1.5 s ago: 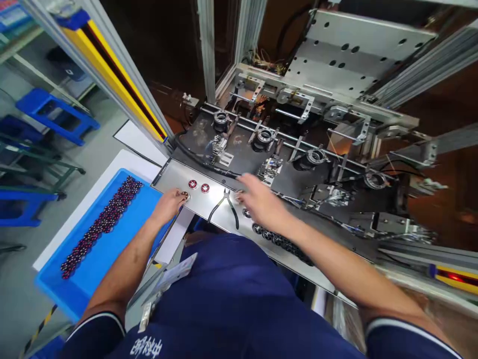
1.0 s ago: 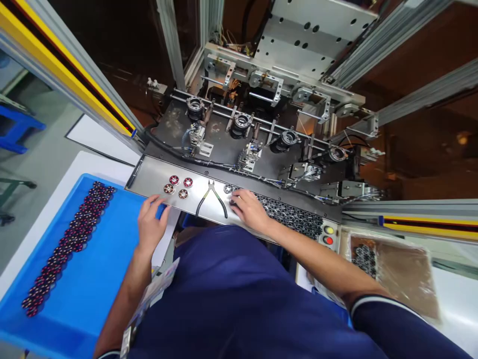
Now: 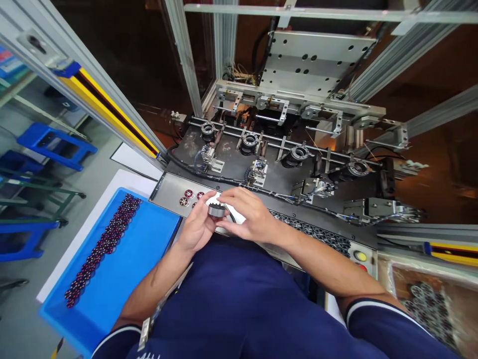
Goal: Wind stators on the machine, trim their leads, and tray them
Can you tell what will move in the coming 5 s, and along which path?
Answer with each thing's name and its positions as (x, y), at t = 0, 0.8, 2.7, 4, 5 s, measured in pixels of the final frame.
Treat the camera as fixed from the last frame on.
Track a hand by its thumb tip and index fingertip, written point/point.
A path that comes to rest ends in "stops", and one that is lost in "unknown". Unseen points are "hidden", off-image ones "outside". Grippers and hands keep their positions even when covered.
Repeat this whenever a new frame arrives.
black unwound stator core: (217, 209) (211, 223) (207, 131) stops
black unwound stator core: hidden hidden (252, 223) (239, 215) (245, 157)
left hand: (208, 201)/(216, 194) (210, 228)/(213, 213) (206, 205)/(203, 193) (239, 217)/(239, 206) (245, 223)/(250, 222)
right hand: (215, 221)/(213, 204) (214, 224)/(214, 234) (211, 128)/(207, 130) (249, 210)/(241, 215) unknown

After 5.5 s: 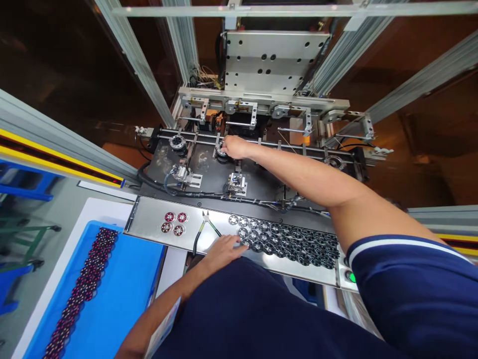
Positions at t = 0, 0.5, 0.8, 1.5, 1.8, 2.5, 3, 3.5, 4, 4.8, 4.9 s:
black unwound stator core: (243, 244) (235, 245) (210, 231) (230, 264) (244, 274) (274, 156) stops
black unwound stator core: (256, 246) (256, 246) (256, 246) hidden hidden hidden (239, 236) (229, 235) (241, 273) (334, 163) (332, 163)
left hand: (241, 251)/(245, 247) (238, 248)/(238, 246) (210, 236)/(209, 227) (232, 271)/(223, 248) (242, 278)/(247, 266) (236, 243)/(241, 235) (243, 239)/(238, 240) (228, 245)/(227, 229) (237, 273)/(237, 254) (201, 231)/(195, 207) (202, 229)/(195, 205)

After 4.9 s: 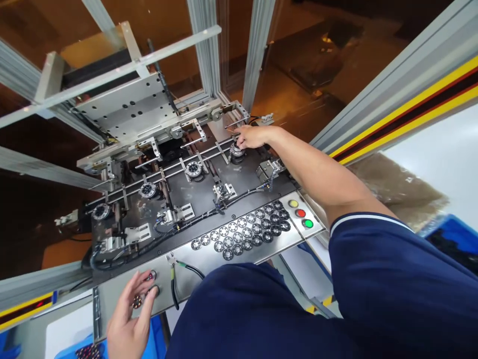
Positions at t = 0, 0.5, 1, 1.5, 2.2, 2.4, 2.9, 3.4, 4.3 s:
left hand: (153, 289)/(136, 269) (157, 286)/(141, 265) (154, 288)/(139, 268) (153, 294)/(141, 274) (142, 305)/(135, 290) (137, 313)/(132, 300) (74, 263)/(72, 250) (109, 227)/(101, 214) (123, 295)/(103, 293)
right hand: (240, 146)/(239, 150) (238, 146)/(240, 149) (243, 152)/(235, 147) (233, 158)/(216, 154) (189, 175)/(175, 178) (171, 185)/(150, 191) (160, 189)/(143, 196) (253, 218)/(230, 215) (302, 234)/(306, 219)

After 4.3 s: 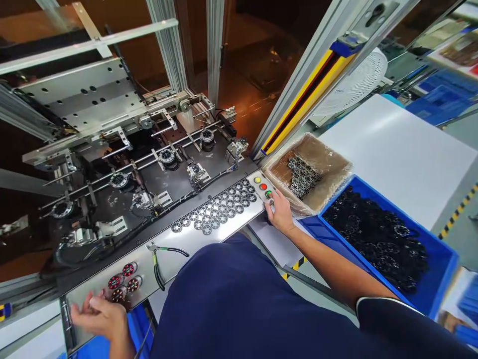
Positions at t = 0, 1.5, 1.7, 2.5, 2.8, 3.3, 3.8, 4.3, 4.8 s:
left hand: (100, 295)/(75, 298) (108, 285)/(101, 286) (109, 285)/(102, 285) (111, 284)/(104, 284) (103, 291)/(110, 284) (104, 291)/(109, 283) (104, 290)/(108, 283) (103, 291)/(108, 282) (110, 284)/(106, 283)

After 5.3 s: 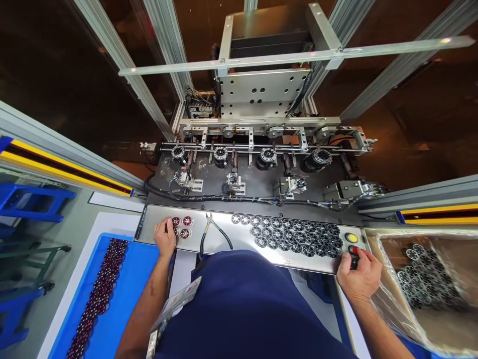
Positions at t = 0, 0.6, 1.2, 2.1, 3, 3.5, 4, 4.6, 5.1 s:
left hand: (173, 219)/(170, 216) (170, 220)/(172, 218) (170, 220)/(172, 217) (171, 218)/(170, 217) (169, 220)/(172, 219) (169, 220)/(172, 219) (170, 220)/(172, 219) (139, 234)/(146, 231) (168, 169)/(167, 163)
right hand: (343, 251)/(347, 246) (346, 251)/(350, 246) (346, 252)/(351, 245) (343, 252)/(349, 246) (338, 261)/(345, 248) (343, 262)/(348, 249) (345, 257)/(344, 250) (182, 161)/(178, 158) (180, 150)/(184, 147)

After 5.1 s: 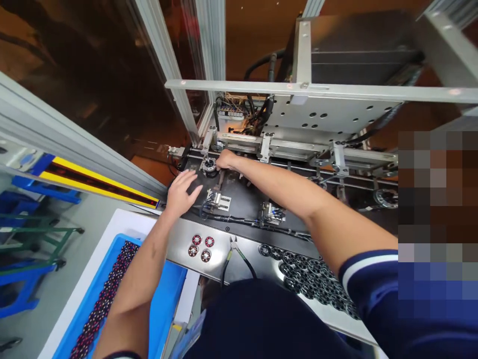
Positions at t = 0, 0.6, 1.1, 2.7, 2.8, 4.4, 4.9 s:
left hand: (199, 185)/(198, 177) (213, 181)/(212, 165) (214, 183)/(212, 165) (256, 193)/(261, 173) (255, 194)/(261, 173) (312, 205)/(324, 185) (361, 207)/(364, 193)
right hand: (210, 161)/(214, 158) (207, 157)/(212, 157) (277, 184)/(271, 178) (255, 168)/(260, 165) (256, 165)/(260, 163) (313, 178)/(319, 176) unknown

